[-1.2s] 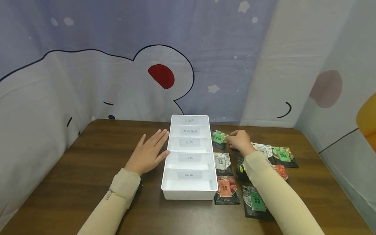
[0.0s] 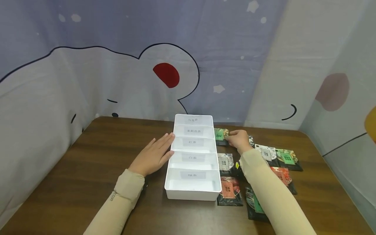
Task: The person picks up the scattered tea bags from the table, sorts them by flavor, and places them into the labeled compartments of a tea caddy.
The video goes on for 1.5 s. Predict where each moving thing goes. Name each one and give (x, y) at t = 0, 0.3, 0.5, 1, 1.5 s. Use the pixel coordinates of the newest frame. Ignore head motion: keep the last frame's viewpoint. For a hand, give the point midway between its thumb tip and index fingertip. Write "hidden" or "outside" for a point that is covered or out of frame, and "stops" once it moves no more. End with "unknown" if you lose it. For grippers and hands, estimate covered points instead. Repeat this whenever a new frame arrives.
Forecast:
light green and yellow tea bag: (221, 136) (221, 135) (221, 134) (224, 125) (223, 111)
right hand: (225, 135) (224, 133) (225, 132) (229, 126) (228, 113)

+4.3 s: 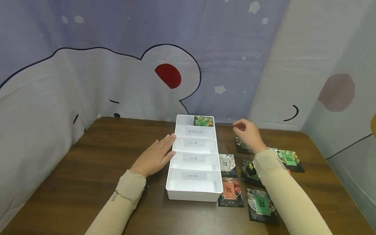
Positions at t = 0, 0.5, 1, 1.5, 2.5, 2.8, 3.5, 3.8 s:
teal green floral tea bag: (242, 146) (242, 146) (244, 144) (242, 144) (239, 140) (238, 134) (230, 121) (224, 118)
right hand: (231, 127) (244, 132) (245, 139) (244, 139) (242, 133) (242, 129) (238, 119) (232, 117)

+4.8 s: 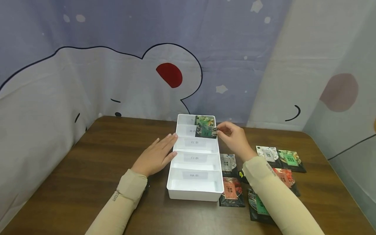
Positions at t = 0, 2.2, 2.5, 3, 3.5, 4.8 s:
white and black tea bag: (229, 164) (228, 165) (229, 164) (228, 158) (230, 147) (209, 155)
right hand: (214, 130) (230, 155) (231, 156) (232, 147) (237, 139) (220, 145)

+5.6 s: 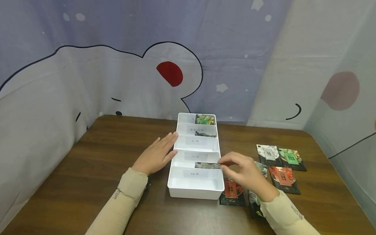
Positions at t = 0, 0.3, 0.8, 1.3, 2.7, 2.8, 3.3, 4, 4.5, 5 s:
red and black tea bag: (232, 191) (232, 191) (232, 191) (232, 190) (233, 174) (233, 172) (238, 154) (224, 136) (210, 137) (206, 147)
right hand: (217, 164) (217, 169) (224, 168) (225, 181) (232, 166) (234, 163) (243, 147) (234, 132) (220, 135) (213, 145)

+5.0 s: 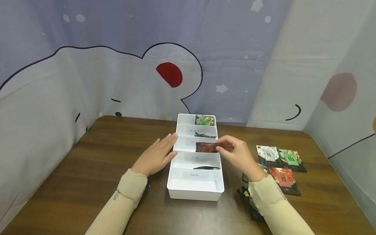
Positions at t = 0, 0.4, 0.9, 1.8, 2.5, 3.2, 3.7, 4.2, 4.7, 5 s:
white and black tea bag: (269, 155) (269, 155) (269, 155) (269, 155) (266, 155) (266, 155) (261, 155) (259, 151) (254, 145) (245, 144)
right hand: (213, 146) (213, 151) (216, 150) (255, 142) (267, 151) (269, 152) (267, 150) (265, 144) (260, 139) (252, 139)

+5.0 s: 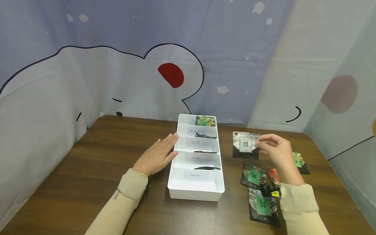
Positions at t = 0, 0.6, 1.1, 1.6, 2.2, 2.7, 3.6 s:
white and black tea bag: (246, 145) (223, 147) (210, 154) (208, 162) (208, 165) stops
right hand: (253, 140) (233, 143) (221, 150) (220, 160) (220, 165) (224, 162) (245, 160)

